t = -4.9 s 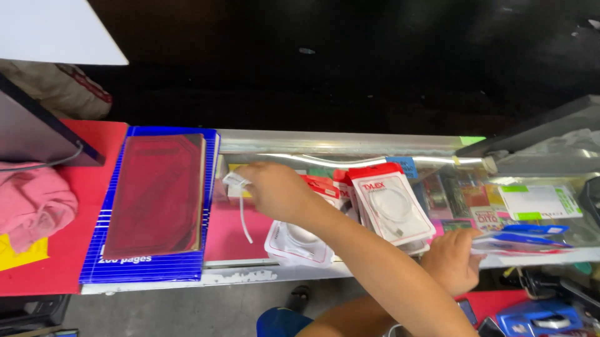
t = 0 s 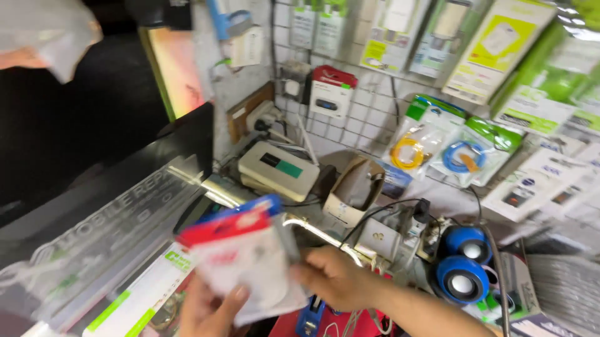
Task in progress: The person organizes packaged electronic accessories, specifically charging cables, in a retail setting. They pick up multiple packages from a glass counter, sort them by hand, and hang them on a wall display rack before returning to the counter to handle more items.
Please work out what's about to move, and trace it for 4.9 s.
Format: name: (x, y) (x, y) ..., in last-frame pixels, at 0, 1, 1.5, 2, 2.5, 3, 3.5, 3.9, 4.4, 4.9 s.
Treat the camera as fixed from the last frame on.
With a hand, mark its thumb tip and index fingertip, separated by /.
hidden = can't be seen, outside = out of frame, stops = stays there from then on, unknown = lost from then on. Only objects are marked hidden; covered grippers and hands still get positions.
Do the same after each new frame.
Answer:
blue Tylex cable packet: (258, 245) (362, 125) (365, 112) (364, 112) (364, 112) hidden hidden hidden hidden hidden
blue Tylex cable packet: hidden (225, 230) (231, 240) (237, 251) (247, 227) (359, 123) (367, 113) (364, 108) hidden hidden
red Tylex packet with white cable: (239, 265) (193, 250) (195, 256) (198, 262) (192, 256) (190, 254) (192, 254) (207, 258) (358, 116) (368, 117)
left hand: (253, 283)/(239, 248) (208, 267)/(200, 253) unknown
right hand: (295, 267)/(296, 277) (364, 140)/(362, 141) (369, 124)/(371, 130) (283, 222)/(267, 209) (271, 237)/(262, 236) (370, 136)/(364, 134) (370, 125)/(377, 144) (234, 271)/(231, 263) (366, 129)/(361, 129) (371, 129)/(385, 136)

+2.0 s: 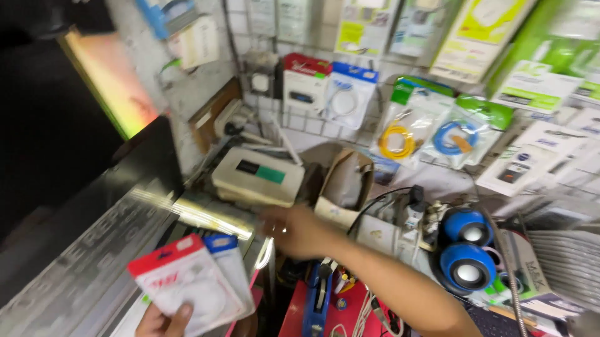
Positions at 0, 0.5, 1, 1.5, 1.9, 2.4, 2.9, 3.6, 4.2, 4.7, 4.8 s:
blue Tylex cable packet: (228, 273) (234, 254) (347, 112) (352, 97) (350, 94) hidden hidden hidden hidden hidden hidden
red Tylex packet with white cable: (187, 286) (179, 282) (176, 281) (178, 281) (196, 283) (343, 101) (352, 99) (349, 96) hidden hidden hidden
left hand: (190, 305)/(184, 288) (180, 304)/(173, 284) (182, 299)/(169, 282) (181, 300)/(168, 280) (195, 304)/(193, 285) (203, 302)/(207, 290) (201, 304)/(205, 292) (199, 306)/(202, 293) outside unknown
right hand: (274, 231)/(256, 218) (264, 249)/(254, 249) (358, 122)/(351, 121) (356, 109)/(365, 127) (228, 297)/(223, 286) (353, 116)/(348, 115) (357, 112)/(372, 118) (348, 133)/(342, 93) outside/(184, 316) outside outside

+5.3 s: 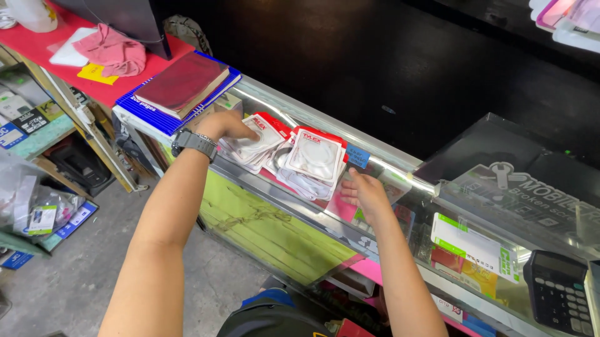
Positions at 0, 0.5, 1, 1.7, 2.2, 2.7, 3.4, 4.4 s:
stack of red Tylex cable packets: (255, 141) (255, 138) (220, 120) (412, 197) (424, 227) (424, 228) (412, 220) (412, 211)
red Tylex packet with white cable: (315, 156) (315, 156) (315, 156) (315, 156) (315, 156) (315, 156) (315, 156) (328, 158)
left hand: (259, 139)/(238, 127) (257, 138)/(245, 133) (224, 128)/(222, 112) (417, 217)/(413, 182) (423, 236)/(427, 202) (417, 236)/(419, 209) (425, 227)/(398, 212) (336, 163)/(322, 157)
right hand: (350, 168)/(351, 176) (346, 177)/(346, 179) (364, 182)/(359, 178) (409, 211)/(420, 195) (409, 237)/(429, 223) (413, 239)/(422, 225) (408, 225)/(408, 233) (323, 160)/(335, 163)

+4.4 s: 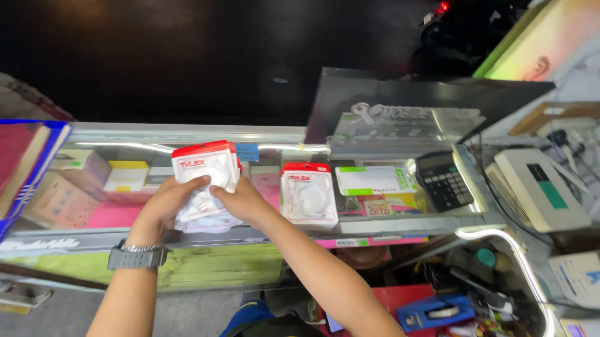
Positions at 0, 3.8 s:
red Tylex packet with white cable: (206, 176) (347, 181)
left hand: (217, 177)/(205, 175) (346, 184)/(348, 167)
right hand: (198, 183)/(220, 175) (455, 204)/(441, 197)

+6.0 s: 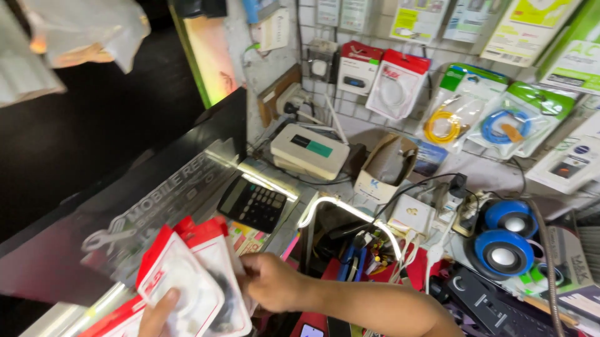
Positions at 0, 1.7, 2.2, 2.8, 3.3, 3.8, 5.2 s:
red Tylex packet with white cable: (180, 284) hidden hidden (200, 288) (192, 288) (210, 296) hidden
red Tylex packet with black cable: (220, 278) hidden hidden (244, 283) (232, 288) (250, 291) (371, 122)
right hand: (233, 280)/(232, 283) (405, 83)/(401, 85) (411, 76)/(409, 85) (281, 217)/(276, 210) (249, 272)/(257, 284) (250, 284)/(241, 265) (382, 118)/(382, 130)

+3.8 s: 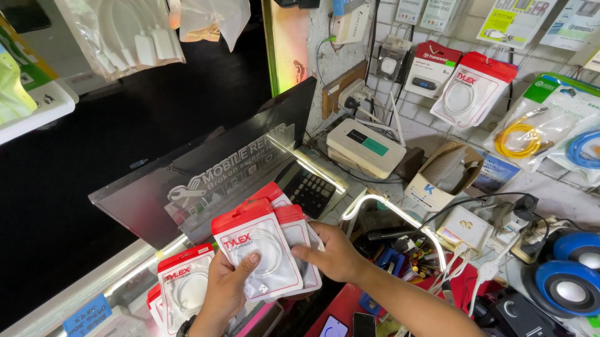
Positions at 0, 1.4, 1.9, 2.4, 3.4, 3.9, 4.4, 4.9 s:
stack of red Tylex cable packets: (185, 288) (185, 288) (185, 288) (185, 288) (185, 288) (185, 288) (193, 291) (198, 293)
red Tylex packet with white cable: (257, 253) hidden hidden (258, 251) (470, 87) (467, 88) (455, 104) (455, 104)
red Tylex packet with black cable: (298, 249) (435, 117) (466, 81) (466, 89) hidden hidden hidden hidden
right hand: (294, 248)/(288, 231) (446, 116)/(444, 129) (475, 76)/(474, 87) (331, 203)/(331, 196) (469, 92)/(471, 92) (462, 97)/(502, 93) (460, 102)/(489, 96) (247, 274)/(252, 270)

